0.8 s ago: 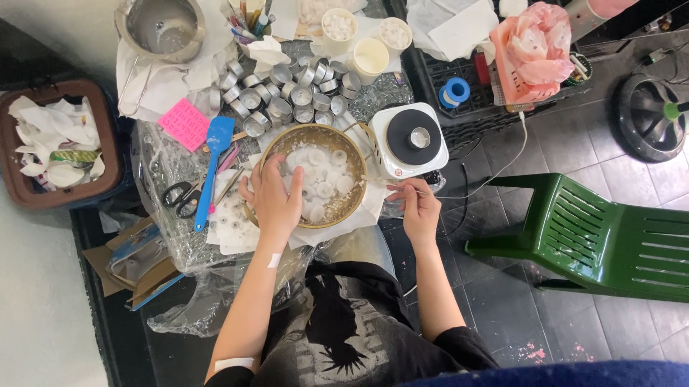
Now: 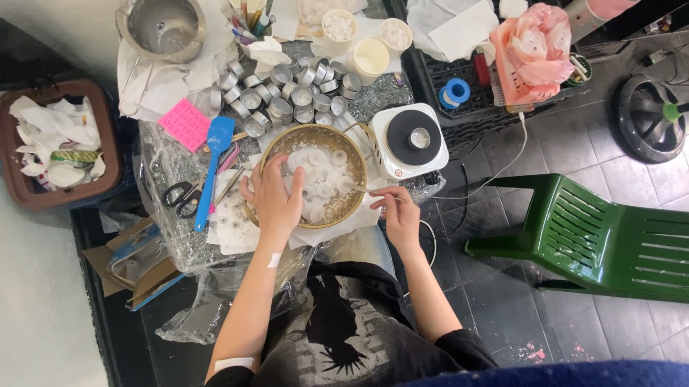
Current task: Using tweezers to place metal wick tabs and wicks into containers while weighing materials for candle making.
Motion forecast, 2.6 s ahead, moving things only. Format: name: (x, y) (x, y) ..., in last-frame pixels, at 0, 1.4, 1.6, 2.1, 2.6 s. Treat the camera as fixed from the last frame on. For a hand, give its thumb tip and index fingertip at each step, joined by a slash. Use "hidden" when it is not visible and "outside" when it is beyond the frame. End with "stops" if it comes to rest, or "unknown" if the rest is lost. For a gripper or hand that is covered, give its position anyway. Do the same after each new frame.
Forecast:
metal tweezers: (364, 190) (298, 209) (223, 227) (201, 226) (200, 220)
left hand: (302, 171)/(285, 160) (294, 204)/(296, 200) (239, 206)/(241, 206) (208, 212)/(207, 213) (209, 206)/(208, 206)
right hand: (390, 197)/(382, 195) (302, 212)/(314, 210) (263, 233)/(260, 208) (235, 191)/(231, 195) (225, 193)/(223, 184)

